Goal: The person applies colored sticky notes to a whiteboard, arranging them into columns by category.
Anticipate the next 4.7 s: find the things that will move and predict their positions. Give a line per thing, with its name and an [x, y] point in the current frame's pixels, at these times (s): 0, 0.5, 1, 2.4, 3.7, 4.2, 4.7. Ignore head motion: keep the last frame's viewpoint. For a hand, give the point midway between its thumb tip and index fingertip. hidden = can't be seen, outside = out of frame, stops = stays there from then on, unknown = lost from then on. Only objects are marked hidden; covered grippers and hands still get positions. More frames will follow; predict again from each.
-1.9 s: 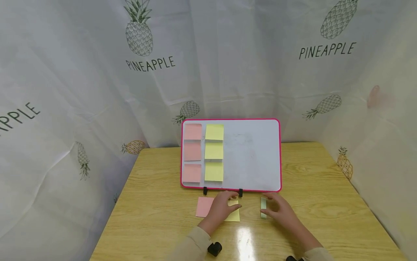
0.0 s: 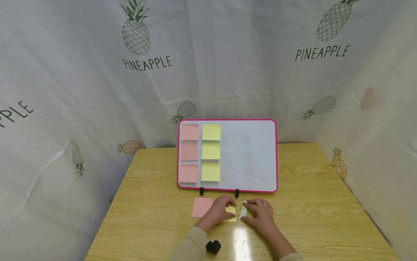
narrow green sticky note: hidden hidden hidden [246, 197] [252, 179] [246, 168] [238, 146]
left hand: [237, 215] [242, 218] [244, 216] [244, 214] [244, 214] [239, 202] [226, 170]
right hand: [245, 214] [244, 213] [246, 214] [249, 194] [254, 176] [250, 164] [244, 150]

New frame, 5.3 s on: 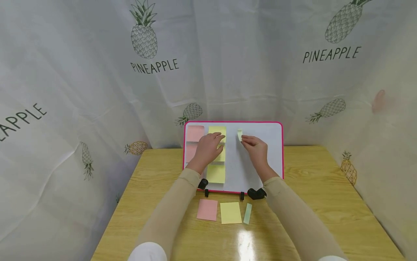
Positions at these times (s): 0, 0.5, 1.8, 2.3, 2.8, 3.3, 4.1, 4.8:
left hand: [225, 142] [228, 135] [235, 134] [237, 135] [239, 134] unknown
right hand: [243, 140] [239, 138] [238, 143] [242, 151] [255, 174] [267, 194] [265, 201] [264, 200]

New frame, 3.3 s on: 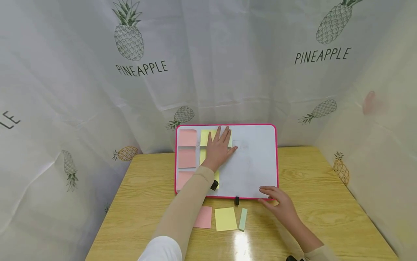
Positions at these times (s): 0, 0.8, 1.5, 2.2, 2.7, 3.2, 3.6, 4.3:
right hand: [261, 199] [260, 206] [258, 206] [252, 207] [250, 215] [247, 221] [244, 225] [245, 227]

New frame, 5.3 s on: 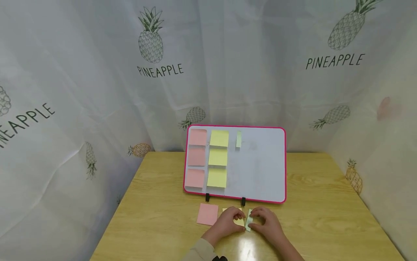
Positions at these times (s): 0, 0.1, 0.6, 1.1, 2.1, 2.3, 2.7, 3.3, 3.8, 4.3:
narrow green sticky note: hidden hidden [251, 216] [251, 214] [254, 209] [254, 208] [257, 206] [260, 206] stops
right hand: [251, 224] [251, 224] [253, 222] [254, 219] [257, 213] [258, 210] [261, 206] [266, 207] [268, 205] [268, 204]

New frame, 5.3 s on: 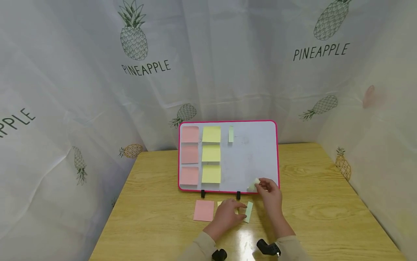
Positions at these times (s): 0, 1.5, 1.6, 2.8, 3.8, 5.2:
narrow green sticky note: [255, 184] [231, 152] [230, 152] [229, 153] hidden [231, 156]
left hand: [249, 216] [224, 156] [224, 155] [229, 154] unknown
right hand: [260, 184] [234, 159] [233, 159] [230, 162] [241, 170] [252, 191]

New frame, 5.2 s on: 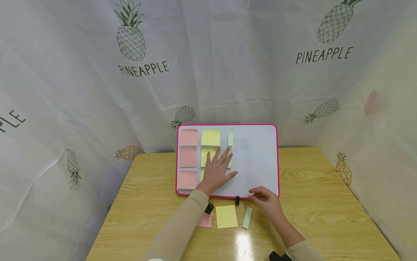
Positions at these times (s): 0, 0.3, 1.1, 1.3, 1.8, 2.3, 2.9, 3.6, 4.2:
left hand: [236, 165] [238, 165] [240, 178] [239, 183] [239, 198] [239, 217] [242, 226] stops
right hand: [252, 197] [253, 199] [253, 203] [254, 205] [251, 214] [247, 219] [247, 223] stops

